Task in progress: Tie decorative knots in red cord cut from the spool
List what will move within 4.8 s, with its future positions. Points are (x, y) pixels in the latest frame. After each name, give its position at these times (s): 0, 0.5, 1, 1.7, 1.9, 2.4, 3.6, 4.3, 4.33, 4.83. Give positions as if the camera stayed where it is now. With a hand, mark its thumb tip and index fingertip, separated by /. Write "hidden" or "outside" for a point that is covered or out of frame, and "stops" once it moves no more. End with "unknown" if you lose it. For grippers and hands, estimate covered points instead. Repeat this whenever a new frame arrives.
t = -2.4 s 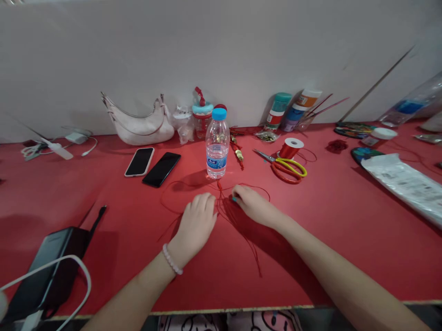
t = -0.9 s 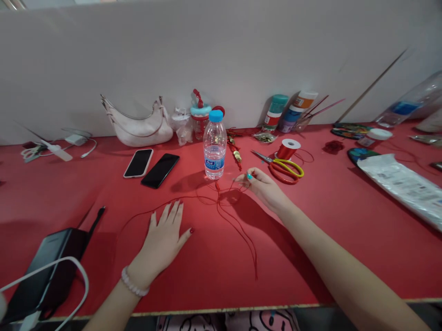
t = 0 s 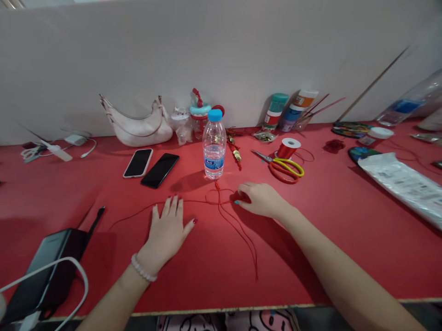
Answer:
red knotted cord: (219, 201) (219, 200) (219, 197) stops
left hand: (190, 219)/(181, 199) (210, 211)/(195, 192) (222, 211)/(199, 185) (222, 211)/(202, 186) (222, 210)/(212, 185) (220, 212)/(213, 190) (223, 214)/(213, 190) (223, 213)/(214, 192) (223, 212)/(214, 191) (231, 205)/(226, 191)
right hand: (240, 199)/(244, 198) (245, 194)/(243, 195) (251, 188)/(251, 189) (240, 189)/(239, 188) (238, 191)/(235, 191) (240, 191)/(236, 191) (245, 191)/(240, 192) (244, 195)/(237, 199) (243, 196)/(236, 199) (232, 196)/(227, 196)

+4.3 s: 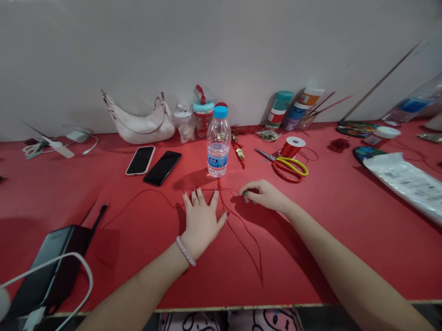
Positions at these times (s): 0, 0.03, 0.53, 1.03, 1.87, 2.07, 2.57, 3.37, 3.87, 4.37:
left hand: (226, 211)/(217, 190) (226, 210)/(217, 189) (235, 204)/(230, 190) (181, 236)/(174, 249) (133, 204)/(136, 202) (163, 199)/(161, 186) (201, 226)/(201, 221) (199, 233)/(203, 228) (210, 235)/(215, 230) (233, 239)/(230, 214)
right hand: (247, 194)/(240, 197) (247, 194)/(240, 198) (236, 194)/(231, 194) (242, 188)/(239, 191) (242, 197)/(239, 199) (240, 200)/(237, 197) (230, 215)/(231, 206) (236, 206)/(233, 209) stops

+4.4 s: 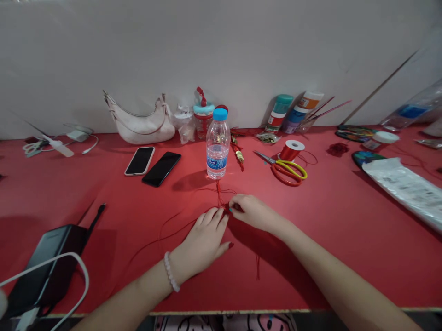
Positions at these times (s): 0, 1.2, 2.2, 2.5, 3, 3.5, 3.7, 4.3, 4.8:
left hand: (231, 242)/(229, 216) (232, 241)/(230, 216) (209, 218)/(204, 194) (200, 212)/(199, 192) (192, 207)/(194, 207) (182, 200)/(184, 197) (200, 208)/(203, 195) (195, 204)/(191, 193) (206, 211)/(206, 194)
right hand: (236, 209)/(232, 212) (238, 198)/(234, 202) (252, 194)/(253, 196) (265, 167)/(267, 170) (243, 197)/(245, 194) (265, 176)/(263, 173) (248, 186)/(242, 176) (252, 183)/(249, 183) (235, 193)/(231, 191)

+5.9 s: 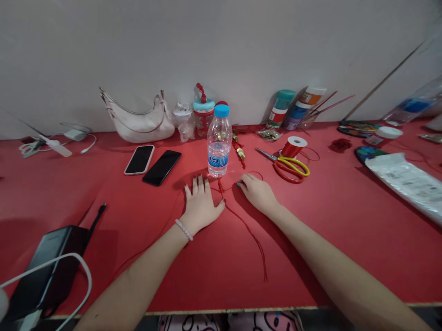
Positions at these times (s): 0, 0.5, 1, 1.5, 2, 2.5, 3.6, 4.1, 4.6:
left hand: (222, 199)/(206, 179) (222, 200)/(201, 180) (221, 202)/(202, 180) (213, 190)/(213, 191) (210, 190)/(211, 192) (220, 198)/(223, 198) (221, 228)/(224, 219) unknown
right hand: (241, 183)/(240, 183) (245, 181)/(244, 182) (246, 181)/(245, 182) (235, 187)/(231, 188) (237, 191)/(224, 188) (239, 191)/(236, 192) (240, 185)/(237, 186) (241, 186)/(237, 188) (240, 191)/(236, 193)

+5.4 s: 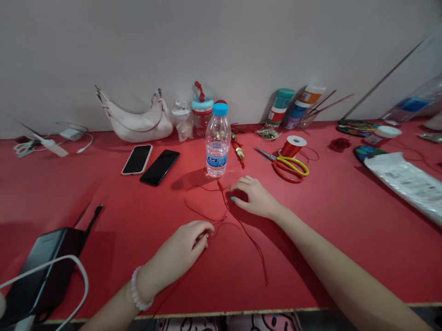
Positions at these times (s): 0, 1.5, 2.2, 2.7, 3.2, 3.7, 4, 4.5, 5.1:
left hand: (206, 235)/(215, 236) (224, 235)/(226, 223) (224, 226)/(229, 213) (223, 224)/(229, 210) (221, 222)/(227, 214) (219, 220)/(222, 219) (219, 220)/(220, 223) (221, 217)/(223, 218) (218, 218)/(222, 198)
right hand: (235, 198)/(232, 195) (239, 206)/(235, 208) (238, 207)/(235, 209) (237, 206)/(230, 207) (233, 205)/(230, 210) (239, 217)/(235, 208) (241, 210)/(239, 214) (237, 206)/(231, 209) (243, 182)/(244, 184)

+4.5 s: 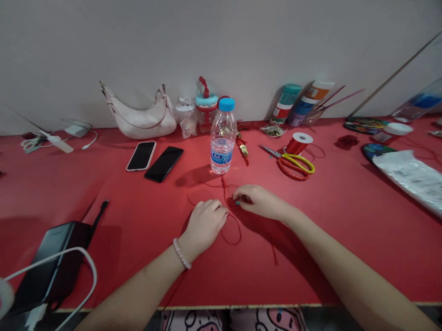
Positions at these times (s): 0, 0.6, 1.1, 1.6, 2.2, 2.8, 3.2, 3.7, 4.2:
left hand: (225, 213)/(226, 215) (222, 215)/(226, 195) (206, 208)/(213, 187) (201, 205)/(206, 184) (200, 205)/(204, 184) (194, 207)/(212, 194) (204, 206)/(216, 196) (204, 203)/(212, 197) (192, 197)/(197, 191)
right hand: (241, 203)/(235, 205) (247, 179)/(248, 181) (273, 162)/(277, 166) (260, 180)/(260, 183) (255, 181)/(252, 184) (255, 175)/(255, 174) (246, 191)/(242, 190) stops

